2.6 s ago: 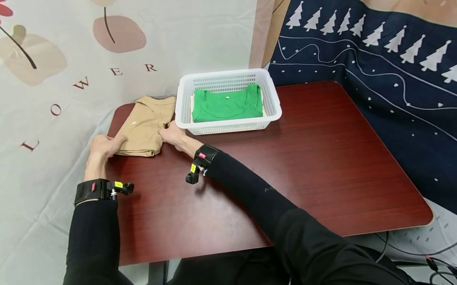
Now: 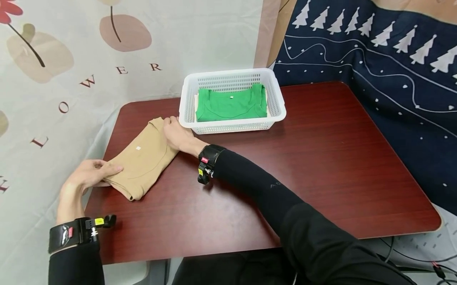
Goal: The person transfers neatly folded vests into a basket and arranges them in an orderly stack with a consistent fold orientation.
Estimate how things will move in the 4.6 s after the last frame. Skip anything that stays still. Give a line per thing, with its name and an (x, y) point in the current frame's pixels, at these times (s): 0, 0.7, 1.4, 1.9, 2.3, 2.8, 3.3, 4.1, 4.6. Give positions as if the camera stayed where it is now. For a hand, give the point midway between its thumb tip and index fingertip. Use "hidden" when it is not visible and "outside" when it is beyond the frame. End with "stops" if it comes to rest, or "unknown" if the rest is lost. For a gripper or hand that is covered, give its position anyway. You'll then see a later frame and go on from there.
folded tan vest: (144, 160) (145, 161) (158, 170) (187, 170) (219, 165) (238, 164) stops
left hand: (116, 170) (116, 169) (127, 162) (153, 160) (185, 154) (206, 151) (200, 151) (202, 167) (199, 165)
right hand: (168, 127) (172, 144) (196, 159) (226, 164) (258, 165) (276, 166) (273, 151) (267, 153) (269, 153)

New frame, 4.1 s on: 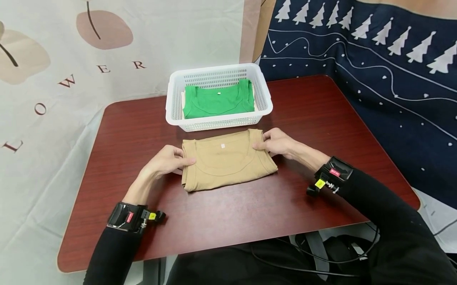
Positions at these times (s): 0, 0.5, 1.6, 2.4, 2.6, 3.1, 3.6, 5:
folded tan vest: (226, 160) (225, 160) (218, 117) (214, 83) (214, 82) (214, 82) (216, 92) (218, 101)
left hand: (191, 164) (187, 163) (174, 118) (175, 78) (177, 77) (181, 75) (182, 84) (187, 97)
right hand: (256, 148) (258, 148) (257, 100) (251, 72) (252, 71) (253, 69) (249, 80) (246, 88)

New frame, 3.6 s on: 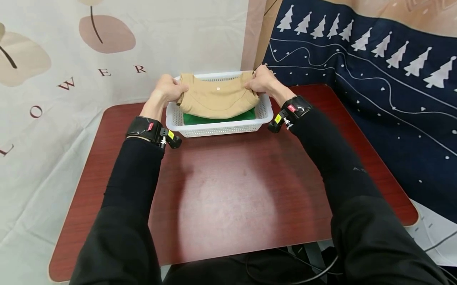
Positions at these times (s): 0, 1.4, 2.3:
left hand: (185, 88) (188, 101) (190, 105)
right hand: (250, 86) (247, 93) (250, 107)

